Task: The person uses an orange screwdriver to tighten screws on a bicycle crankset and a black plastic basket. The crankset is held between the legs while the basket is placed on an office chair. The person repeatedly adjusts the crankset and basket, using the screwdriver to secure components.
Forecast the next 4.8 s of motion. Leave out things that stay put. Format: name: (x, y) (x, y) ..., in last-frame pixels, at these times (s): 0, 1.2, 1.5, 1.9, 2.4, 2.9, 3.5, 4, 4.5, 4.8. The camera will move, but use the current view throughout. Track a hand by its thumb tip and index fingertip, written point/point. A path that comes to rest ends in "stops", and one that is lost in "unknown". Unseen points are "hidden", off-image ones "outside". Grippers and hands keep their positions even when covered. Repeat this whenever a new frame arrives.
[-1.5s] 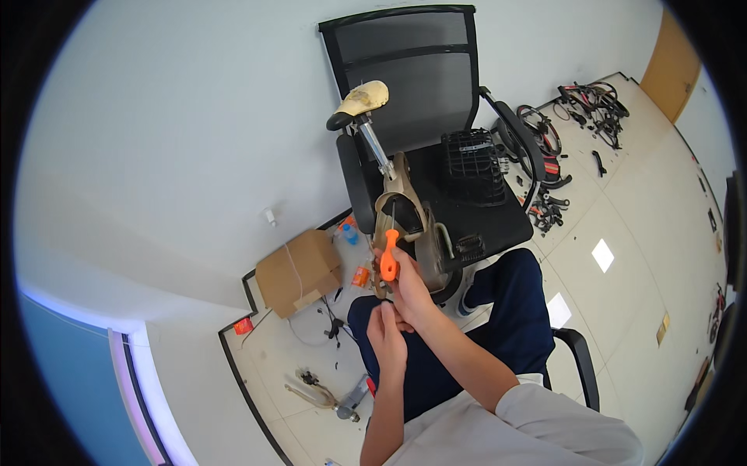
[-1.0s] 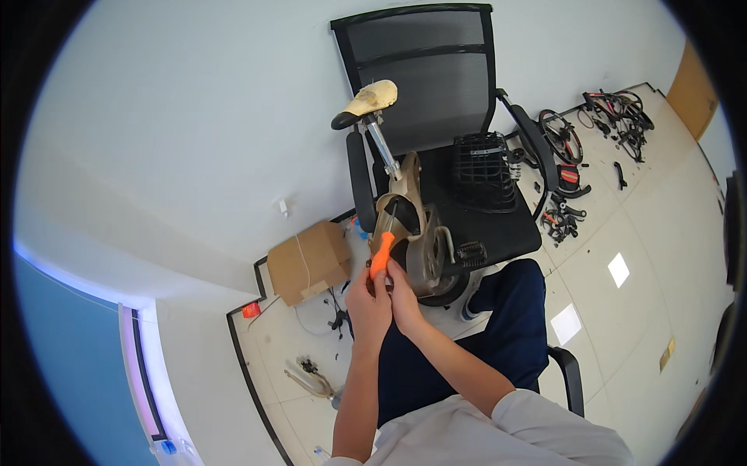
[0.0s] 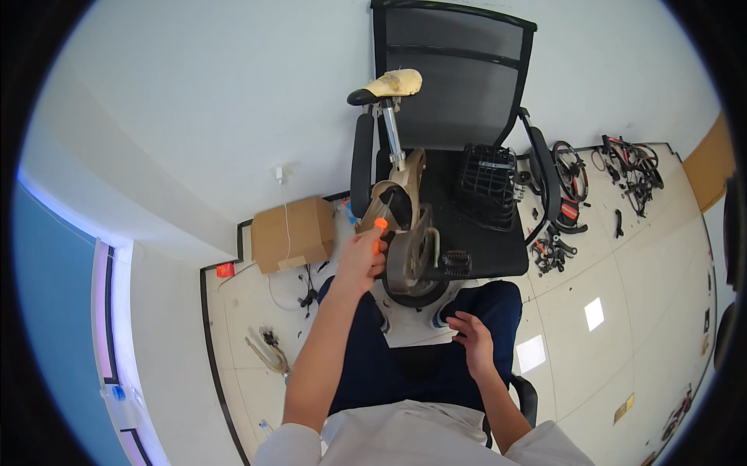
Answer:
orange screwdriver: (379, 228) (374, 215) (379, 230) (390, 266) (401, 273) (401, 275) (375, 266) (355, 259) (381, 267) (397, 272)
left hand: (379, 227)/(387, 235) (376, 224)/(368, 228) (386, 235)/(380, 239) (393, 270)/(399, 277) (405, 278)/(406, 272) (403, 279)/(406, 272) (392, 289)/(386, 284) (391, 276)/(386, 272) (404, 291)/(399, 274) (402, 281)/(397, 266)
right hand: (474, 317)/(457, 313) (466, 323)/(451, 322) (470, 324)/(455, 326) (471, 329)/(458, 331) (409, 293)/(406, 294) (411, 271)/(408, 270) (418, 288)/(414, 284) (450, 301)/(443, 295) (461, 316)/(453, 313) (468, 314)/(458, 313)

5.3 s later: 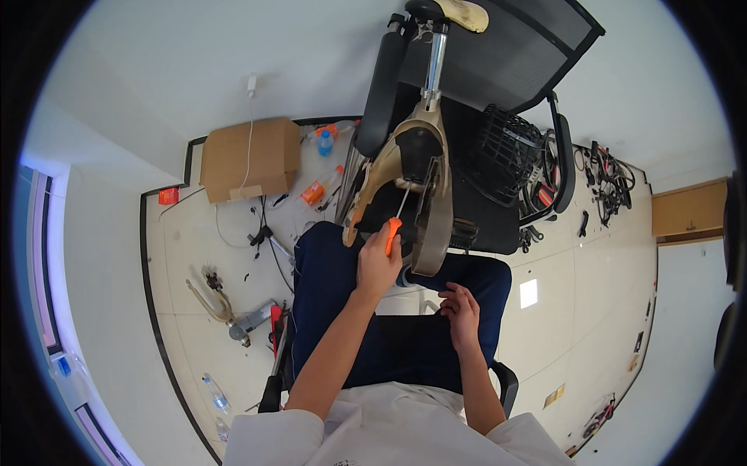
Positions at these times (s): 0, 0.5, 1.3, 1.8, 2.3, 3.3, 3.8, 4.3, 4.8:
orange screwdriver: (393, 227) (390, 225) (387, 223) (389, 220) (339, 232) (391, 208) (403, 188) (397, 188) (396, 163)
left hand: (398, 238)/(391, 223) (386, 221)/(403, 224) (375, 219)/(394, 217) (393, 223)/(387, 211) (343, 209)/(354, 209) (394, 216)/(395, 212) (405, 197)/(401, 195) (396, 178)/(413, 181) (398, 178)/(384, 175)

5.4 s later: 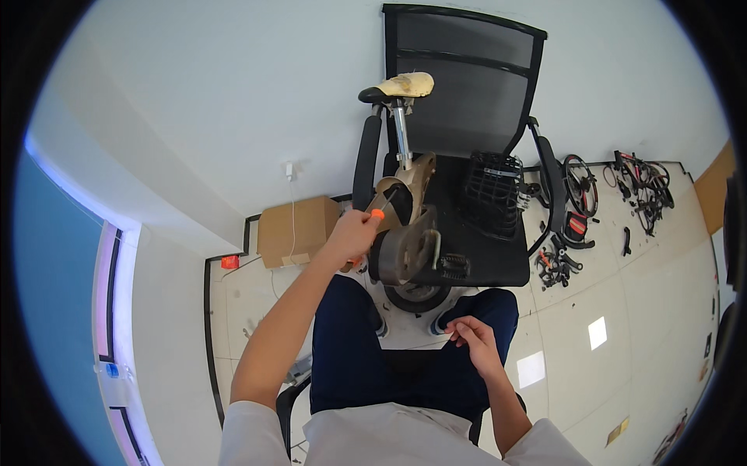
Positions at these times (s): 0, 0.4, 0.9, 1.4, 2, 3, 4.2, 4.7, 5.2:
orange screwdriver: (376, 216) (375, 220) (369, 217) (393, 206) (373, 206) (363, 208) (375, 212) (364, 207) (372, 216)
gold bicycle frame with saddle and crankset: (403, 202) (404, 202) (403, 199) (418, 199) (406, 198) stops
left hand: (378, 225)/(378, 232) (376, 228)/(370, 230) (372, 214)/(380, 226) (399, 209)/(394, 225) (366, 217)/(363, 209) (353, 224)/(344, 203) (362, 227)/(366, 204) (358, 218)/(358, 207) (367, 207)/(376, 214)
right hand: (460, 325)/(449, 326) (462, 326)/(456, 325) (458, 328)/(455, 326) (459, 328)/(455, 326) (456, 329)/(454, 326) (454, 331)/(453, 326) (450, 337)/(449, 329) stops

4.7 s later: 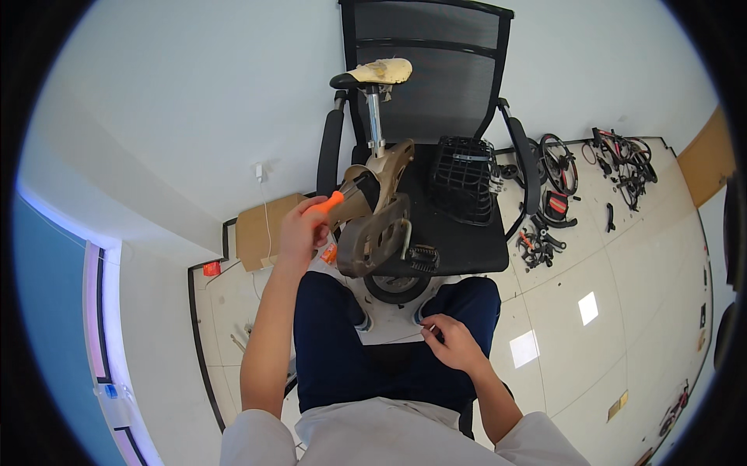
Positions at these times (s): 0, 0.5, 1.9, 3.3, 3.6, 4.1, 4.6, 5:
orange screwdriver: (330, 204) (340, 213) (371, 255) stops
left hand: (324, 216)/(325, 204) (334, 204)/(344, 210) (372, 265)/(366, 249) (374, 264)/(368, 248) (368, 255)/(366, 244) (373, 254)/(370, 249) (370, 247)/(380, 249) (371, 247)/(382, 252)
right hand: (427, 332)/(425, 324) (426, 333)/(425, 326) (481, 323)/(503, 304) unknown

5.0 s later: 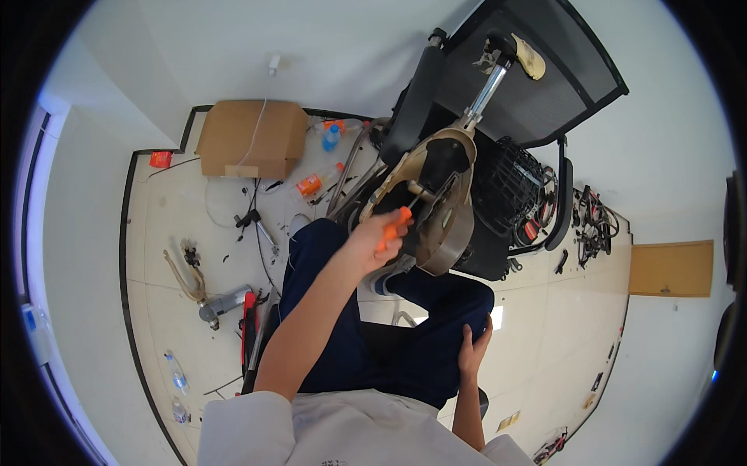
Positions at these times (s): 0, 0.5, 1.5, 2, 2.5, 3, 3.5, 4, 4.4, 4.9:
left hand: (401, 217)/(406, 224) (396, 215)/(403, 220) (366, 199)/(381, 240) (379, 229)/(385, 269) (367, 286)/(377, 302) (367, 288)/(378, 302) (366, 296)/(376, 310) (363, 298)/(373, 312) (357, 295)/(372, 311) (351, 295)/(373, 311)

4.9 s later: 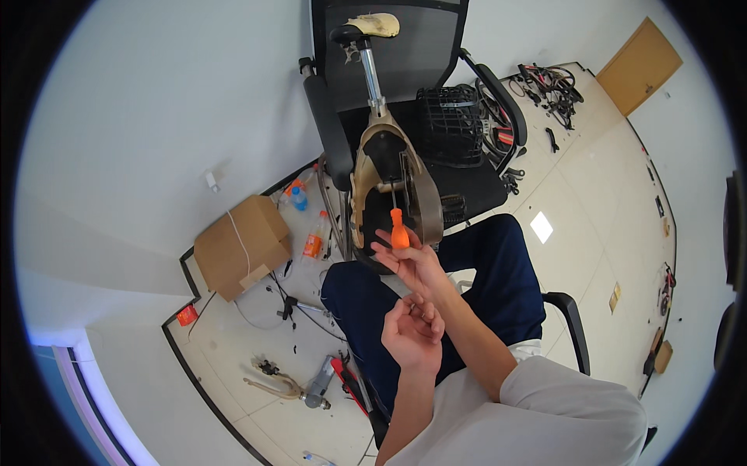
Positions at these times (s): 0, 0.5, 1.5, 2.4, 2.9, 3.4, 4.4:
orange screwdriver: (398, 223) (394, 221) (405, 225) (404, 221) (403, 219) (377, 243) (364, 244)
left hand: (394, 302)/(419, 301) (391, 301)/(414, 301) (395, 300)/(416, 300) (399, 300)/(419, 301) (401, 299)/(420, 302) (377, 269)/(398, 273) (357, 227)/(363, 225)
right hand: (397, 247)/(394, 224) (400, 238)/(389, 238) (416, 233)/(397, 232) (406, 233)/(398, 240) (399, 233)/(392, 230) (383, 230)/(363, 241) (449, 253)/(431, 255)

